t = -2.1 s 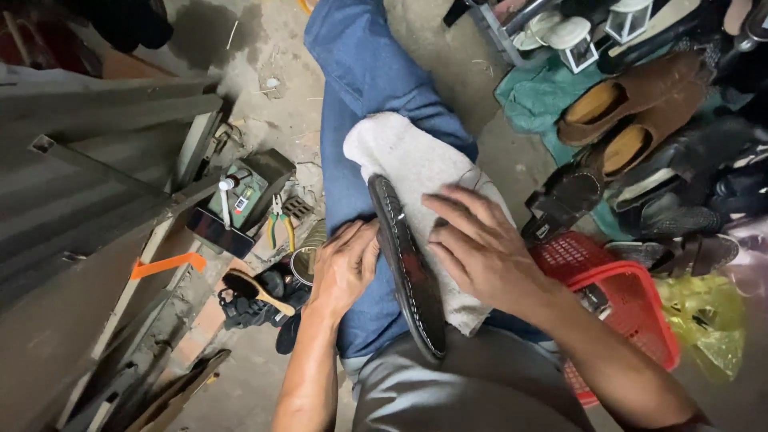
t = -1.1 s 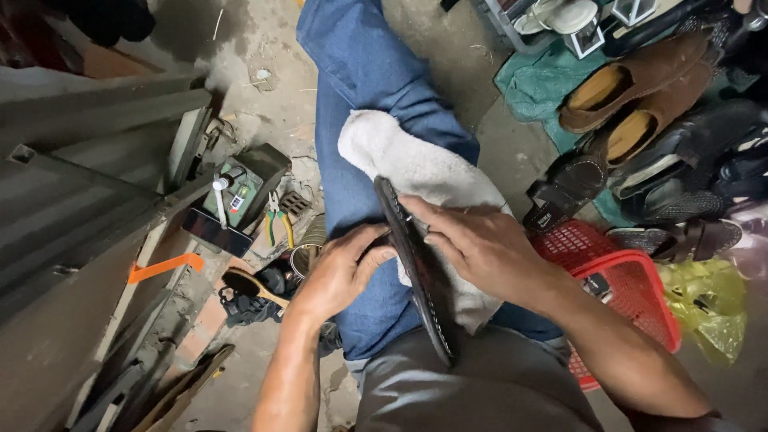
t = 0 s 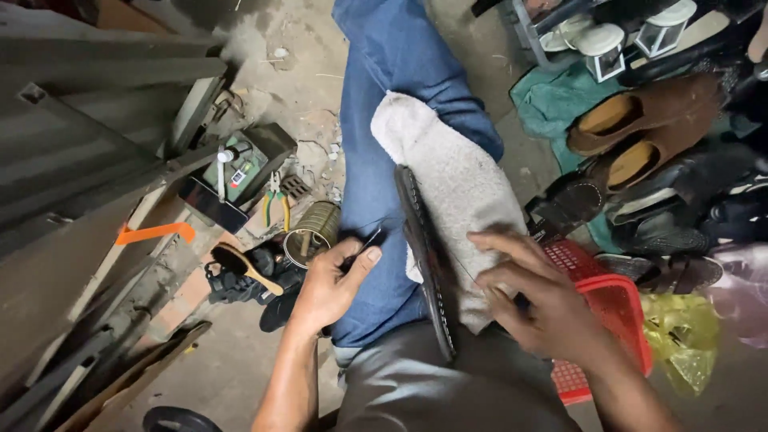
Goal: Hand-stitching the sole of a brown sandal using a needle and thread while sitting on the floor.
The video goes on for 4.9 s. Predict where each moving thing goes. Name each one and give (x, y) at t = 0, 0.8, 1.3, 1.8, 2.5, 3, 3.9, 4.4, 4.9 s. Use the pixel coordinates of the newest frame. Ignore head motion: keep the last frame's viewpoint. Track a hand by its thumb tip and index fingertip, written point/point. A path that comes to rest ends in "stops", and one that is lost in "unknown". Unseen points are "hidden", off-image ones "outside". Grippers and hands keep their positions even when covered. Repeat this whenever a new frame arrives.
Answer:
dark brown Nike sandal: (427, 263) (452, 261) (458, 260) (461, 256) (451, 249) (439, 253) (426, 259) (429, 258) (454, 246)
stitching awl: (361, 246) (366, 254) (411, 253) (412, 227) (308, 284) (269, 305) (389, 257) (404, 266) (419, 257)
dark thread: hidden hidden (358, 225) (352, 227) (362, 241) (366, 236) (338, 264) stops
left hand: (373, 251)/(358, 273) (387, 255)/(387, 260) (429, 243)/(434, 239) (416, 220)/(417, 222) (285, 309)/(282, 300) (277, 317)/(271, 308) (396, 254)/(404, 231) (403, 265)/(413, 236) (425, 258)/(432, 227)
right hand: (489, 294)/(476, 293) (490, 298)/(474, 266) (488, 299)/(473, 269) (489, 297)/(479, 269) (480, 295)/(476, 274) (463, 301)/(465, 284) (618, 283)/(604, 319) (465, 359)/(486, 322) (494, 307)/(491, 286)

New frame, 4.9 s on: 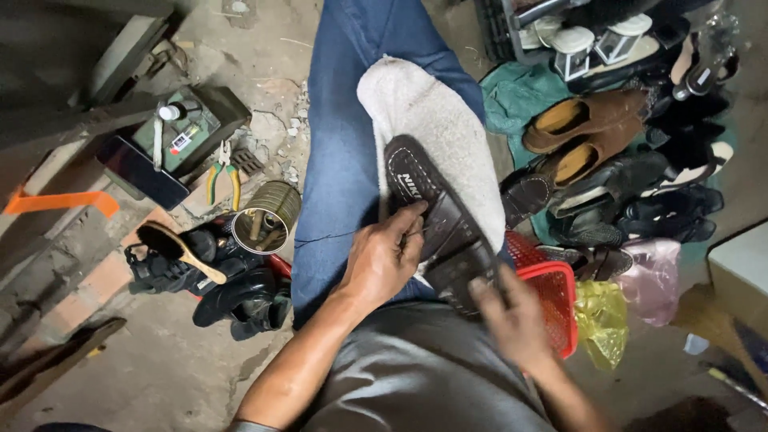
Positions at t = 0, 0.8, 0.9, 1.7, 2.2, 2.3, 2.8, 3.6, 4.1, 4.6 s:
dark brown Nike sandal: (444, 224) (464, 220) (464, 220) (453, 216) (458, 218) (455, 216) (461, 219) (469, 219) (473, 223) (478, 218)
stitching awl: (407, 235) (405, 220) (406, 220) (400, 225) (396, 227) (399, 225) (404, 225) (427, 200) (478, 166) (425, 226)
left hand: (413, 236)/(422, 205) (399, 232)/(411, 215) (400, 232)/(412, 214) (406, 233)/(406, 211) (404, 232)/(404, 211) (405, 232)/(405, 211) (406, 233)/(411, 213) (424, 241)/(425, 187) (473, 205)/(483, 156) (419, 248)/(430, 221)
right hand: (477, 287)/(473, 267) (527, 243)/(519, 237) (523, 241)/(515, 234) (512, 245)/(512, 223) (516, 244)/(509, 221) (512, 244)/(511, 221) (515, 243)/(505, 236) (520, 248)/(517, 230) (527, 249)/(529, 232) (538, 243)/(541, 228)

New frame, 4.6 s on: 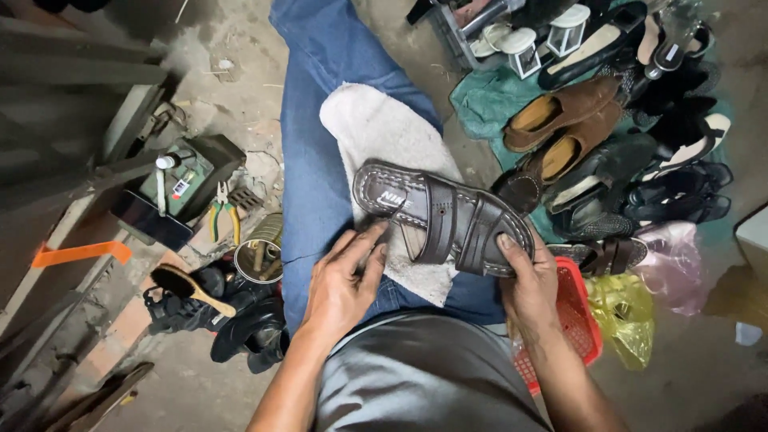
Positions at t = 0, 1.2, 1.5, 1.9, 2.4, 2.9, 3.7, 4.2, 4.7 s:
dark brown Nike sandal: (444, 217) (443, 217) (439, 226) (395, 257) (381, 250) (372, 264) (373, 276) (374, 279) (379, 270)
dark thread: hidden hidden hidden hidden hidden hidden (391, 234) (387, 218) (385, 211)
left hand: (381, 250)/(388, 223) (390, 238)/(401, 214) (381, 243)/(392, 214) (338, 247)/(356, 223) (344, 219)/(359, 206) (343, 232)/(352, 212) (346, 232)/(341, 252) (348, 237)/(348, 250) (354, 231)/(349, 244)
right hand: (503, 233)/(506, 219) (500, 238)/(498, 230) (473, 274)/(482, 244) (395, 311)/(410, 256) (408, 305)/(383, 244) (405, 335)/(368, 264) (400, 244)/(398, 240) (389, 236)/(389, 232) (397, 226)/(382, 218)

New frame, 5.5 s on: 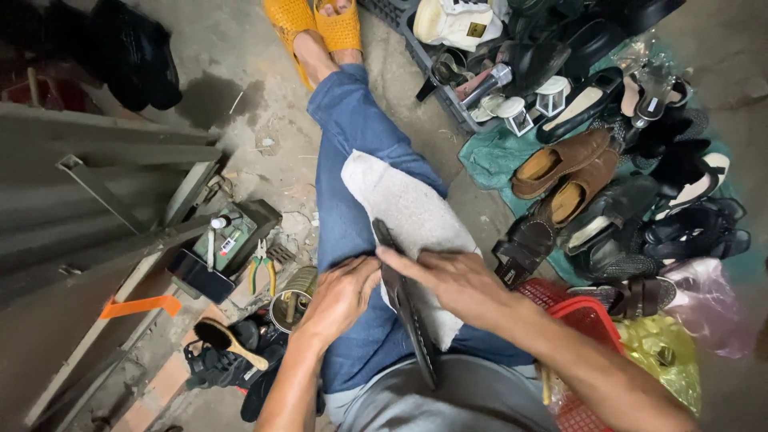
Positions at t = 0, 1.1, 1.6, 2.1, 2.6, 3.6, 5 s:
dark brown Nike sandal: (406, 302) (399, 297) (376, 299) (402, 300) (404, 300) (409, 293) (417, 286)
stitching awl: hidden (330, 303) (351, 277) (359, 275) (360, 275) (357, 287) (363, 276)
left hand: (384, 270)/(382, 277) (342, 300)/(323, 321) (341, 273)/(343, 304) (348, 270)/(348, 302) (346, 271)/(354, 300) (373, 292)/(377, 302) (366, 276)/(370, 262)
right hand: (432, 271)/(381, 248) (425, 284)/(411, 272) (398, 296)/(388, 294) (377, 267)/(373, 259) (377, 265)/(374, 262) (406, 286)/(408, 236) (429, 272)/(428, 274)

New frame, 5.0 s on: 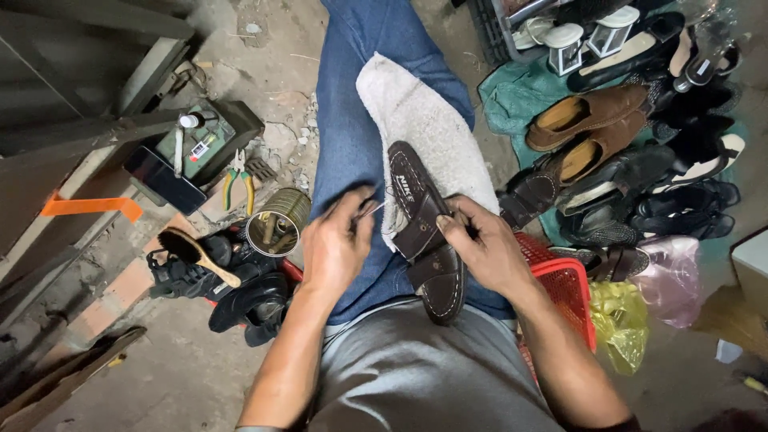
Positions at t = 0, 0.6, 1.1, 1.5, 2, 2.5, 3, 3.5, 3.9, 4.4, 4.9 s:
stitching awl: (366, 212) (367, 227) (388, 207) (389, 215) (391, 224) (365, 214) (392, 204) (339, 235) (381, 208) (384, 209) (388, 211)
left hand: (371, 212)/(376, 197) (390, 224)/(398, 217) (396, 216)/(397, 205) (400, 229)/(407, 231) (396, 220)/(380, 243) (390, 204)/(392, 194) (401, 208)/(390, 206) (369, 239)/(375, 235) (389, 213)/(394, 200) (386, 232)/(398, 226) (395, 218)/(387, 210)

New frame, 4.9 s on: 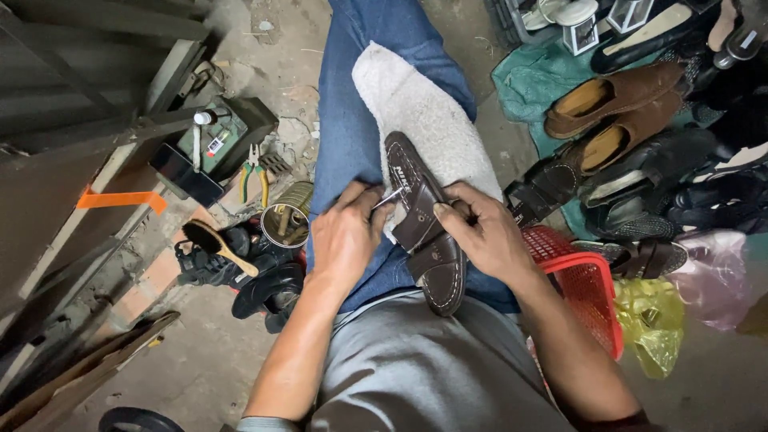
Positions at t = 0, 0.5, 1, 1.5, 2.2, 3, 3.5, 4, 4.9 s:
dark brown Nike sandal: (426, 223) (427, 223) (425, 225) (418, 226) (418, 226) (420, 218) (461, 274) (579, 333) (503, 257)
stitching awl: (384, 200) (391, 197) (279, 250) (204, 286) (382, 222) (388, 222) (309, 298) (375, 235) hidden
white towel: (426, 126) (426, 126) (426, 126) (426, 126) (426, 126) (426, 126) (426, 126) (467, 233) (478, 133)
dark thread: hidden hidden (352, 222) (347, 225) (314, 234) (314, 234) hidden hidden hidden
left hand: (391, 208)/(384, 200) (399, 200)/(400, 195) (244, 297)/(248, 288) (211, 287)/(201, 281) (383, 224)/(398, 203) (389, 221)/(401, 193) (339, 278)/(349, 262) (402, 243)/(406, 211) (488, 107)/(492, 103)
right hand: (441, 206)/(437, 204) (441, 206)/(439, 204) (457, 215)/(461, 235) (567, 227)/(594, 209) (467, 218)/(482, 245) (430, 295)/(450, 221) (533, 324)/(512, 285) (648, 428)/(640, 378) (549, 312)/(547, 273)

